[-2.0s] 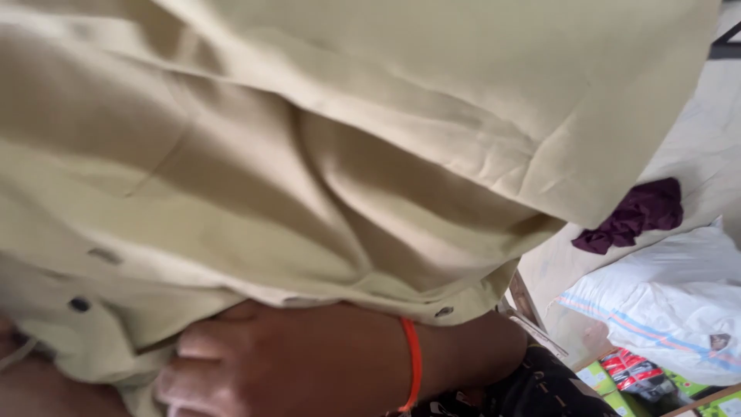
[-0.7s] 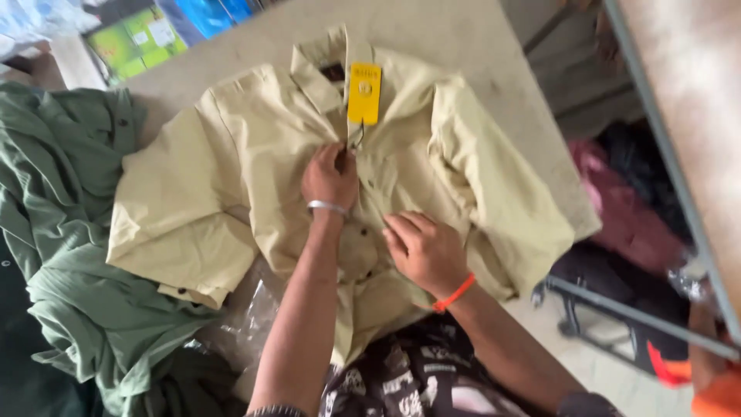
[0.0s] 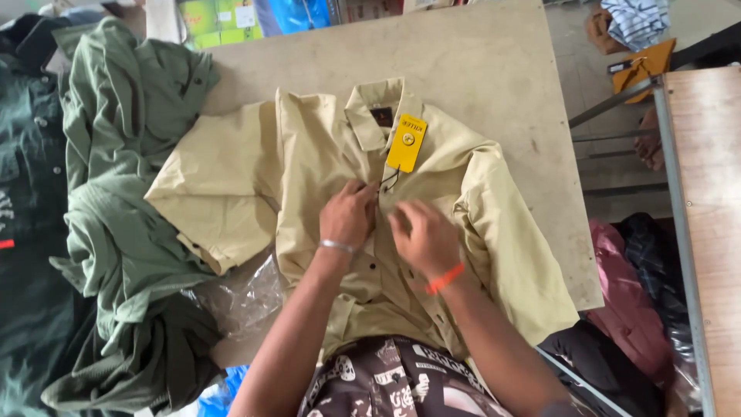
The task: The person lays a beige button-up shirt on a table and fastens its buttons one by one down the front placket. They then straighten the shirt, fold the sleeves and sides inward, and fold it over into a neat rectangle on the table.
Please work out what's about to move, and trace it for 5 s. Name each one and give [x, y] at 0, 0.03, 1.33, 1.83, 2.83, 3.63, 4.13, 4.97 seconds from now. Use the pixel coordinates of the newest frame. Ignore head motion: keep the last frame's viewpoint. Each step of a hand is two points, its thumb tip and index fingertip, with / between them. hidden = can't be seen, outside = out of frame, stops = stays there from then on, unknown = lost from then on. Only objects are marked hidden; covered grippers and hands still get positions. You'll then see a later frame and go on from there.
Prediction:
right hand: [389, 221]/[396, 208] [388, 211]/[395, 202] [389, 194]/[392, 193] [390, 193]/[395, 193] [387, 191]/[396, 191] [391, 190]/[397, 196] [394, 193]/[399, 196] [397, 194]/[401, 199]

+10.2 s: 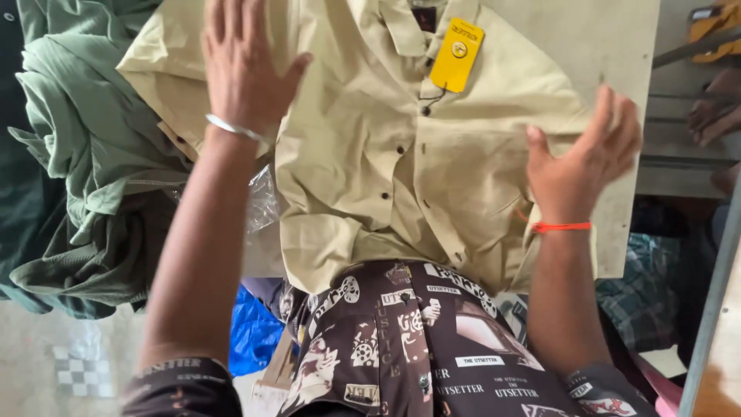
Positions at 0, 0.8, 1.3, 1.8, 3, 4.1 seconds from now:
beige button-up shirt: [411, 148] [425, 195] [433, 130] [442, 59] [420, 83] [423, 85]
left hand: [303, 54]/outside [11, 5]/outside unknown
right hand: [530, 124]/[592, 91] [676, 213]/[681, 166] unknown

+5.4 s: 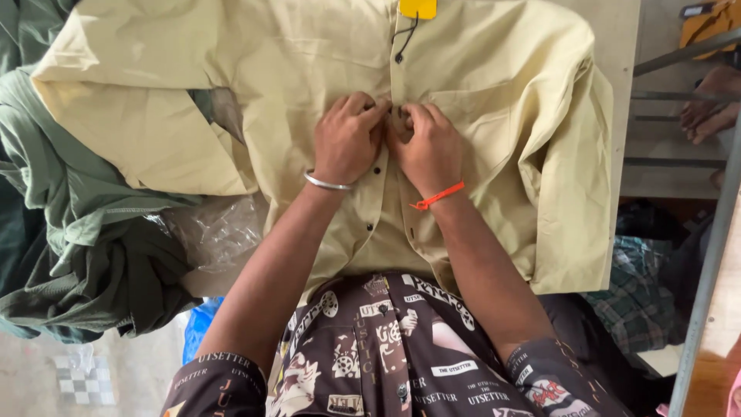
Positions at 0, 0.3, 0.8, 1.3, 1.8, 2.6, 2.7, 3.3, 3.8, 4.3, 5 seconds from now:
beige button-up shirt: [394, 111] [395, 114] [400, 116] [405, 115] [403, 117] [401, 118] [401, 117] [398, 118] [394, 119] [392, 122] [402, 91]
left hand: [380, 123]/[389, 105] [385, 118]/[391, 107] [389, 116]/[394, 108] [393, 115]/[394, 107] [395, 120]/[394, 109] [393, 119]/[392, 112] [391, 118]/[391, 111] [392, 118]/[394, 111] [390, 121]/[391, 113] [385, 122]/[389, 116] [347, 84]/[318, 35]
right hand: [390, 124]/[402, 114] [397, 121]/[401, 116] [413, 118]/[409, 119] [417, 115]/[410, 119] [415, 119]/[408, 121] [412, 119]/[406, 119] [410, 120]/[405, 119] [413, 126]/[405, 121] [406, 131]/[397, 117] [399, 126]/[404, 125] [447, 91]/[483, 46]

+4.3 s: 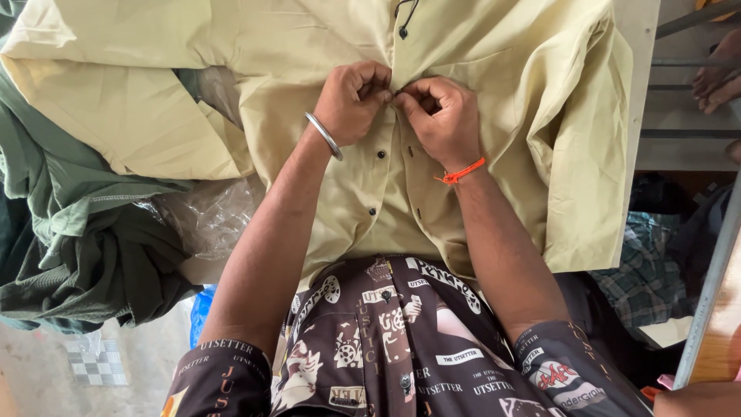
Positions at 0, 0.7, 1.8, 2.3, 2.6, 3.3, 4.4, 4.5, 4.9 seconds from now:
beige button-up shirt: [394, 93] [404, 58] [398, 30] [397, 32] [396, 31] [399, 32] [396, 39] stops
left hand: [385, 93]/[390, 86] [342, 51]/outside [388, 168]/[388, 124] [381, 133]/[388, 114] [376, 117]/[387, 101] [395, 113]/[397, 105] [384, 112]/[384, 107] [385, 112]/[389, 108] [386, 115]/[381, 81]
right hand: [401, 97]/[407, 96] [453, 56]/[493, 2] [412, 173]/[408, 143] [398, 136]/[406, 122] [390, 113]/[401, 104] [410, 108]/[412, 111] [398, 116]/[407, 111] stops

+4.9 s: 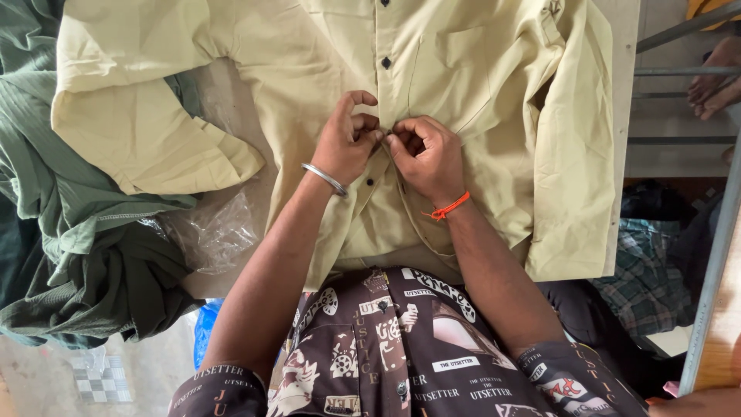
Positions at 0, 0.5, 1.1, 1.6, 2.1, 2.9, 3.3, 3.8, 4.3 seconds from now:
beige button-up shirt: [386, 64] [385, 62] [389, 31] [390, 36] [379, 42] [381, 43] stops
left hand: [378, 134]/[372, 102] [357, 148]/[353, 112] [362, 129]/[349, 95] [327, 211]/[334, 193] [321, 215]/[305, 194] [353, 163]/[351, 151] [354, 161]/[353, 161] [373, 169]/[366, 169] [368, 164]/[362, 167]
right hand: [392, 136]/[396, 130] [415, 149]/[413, 122] [406, 128]/[427, 86] [457, 216]/[456, 200] [416, 267]/[412, 227] [384, 168]/[397, 164] [383, 167]/[394, 165] [395, 175]/[406, 166] [389, 177]/[399, 167]

